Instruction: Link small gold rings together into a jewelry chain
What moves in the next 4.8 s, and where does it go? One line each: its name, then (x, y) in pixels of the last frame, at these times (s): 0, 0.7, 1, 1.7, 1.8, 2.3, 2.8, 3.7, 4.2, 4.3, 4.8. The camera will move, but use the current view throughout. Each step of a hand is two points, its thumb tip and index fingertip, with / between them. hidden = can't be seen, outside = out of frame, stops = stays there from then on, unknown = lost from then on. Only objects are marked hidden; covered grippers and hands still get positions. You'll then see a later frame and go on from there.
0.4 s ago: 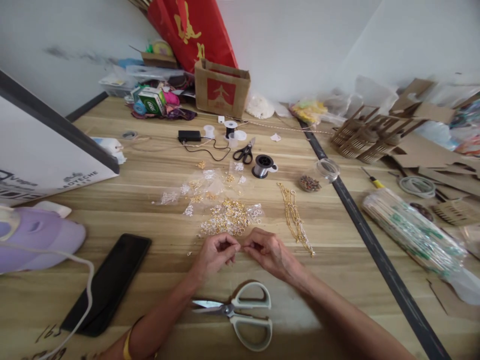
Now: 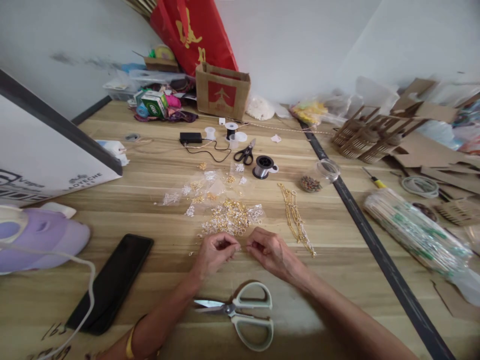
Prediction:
small gold ring chain piece: (240, 248) (240, 251) (240, 253) (242, 255) (242, 255) (241, 254) (240, 252) (241, 255) (238, 254) stops
left hand: (241, 247)/(238, 248) (241, 249)/(240, 253) (239, 249)/(240, 253) (243, 252)/(246, 256) (243, 252)/(245, 256) (243, 251)/(241, 256) (242, 251)/(240, 254) (242, 254)/(238, 255) (243, 257)/(235, 256) (243, 255)/(235, 255) (242, 253)/(235, 254)
right hand: (250, 247)/(249, 253) (249, 249)/(248, 255) (248, 250)/(249, 255) (246, 248)/(248, 252) (247, 248)/(248, 252) (249, 247)/(245, 240) (246, 249)/(245, 253) (245, 252)/(245, 256) (242, 256)/(241, 260) (241, 257)/(239, 260) (240, 259)/(237, 262)

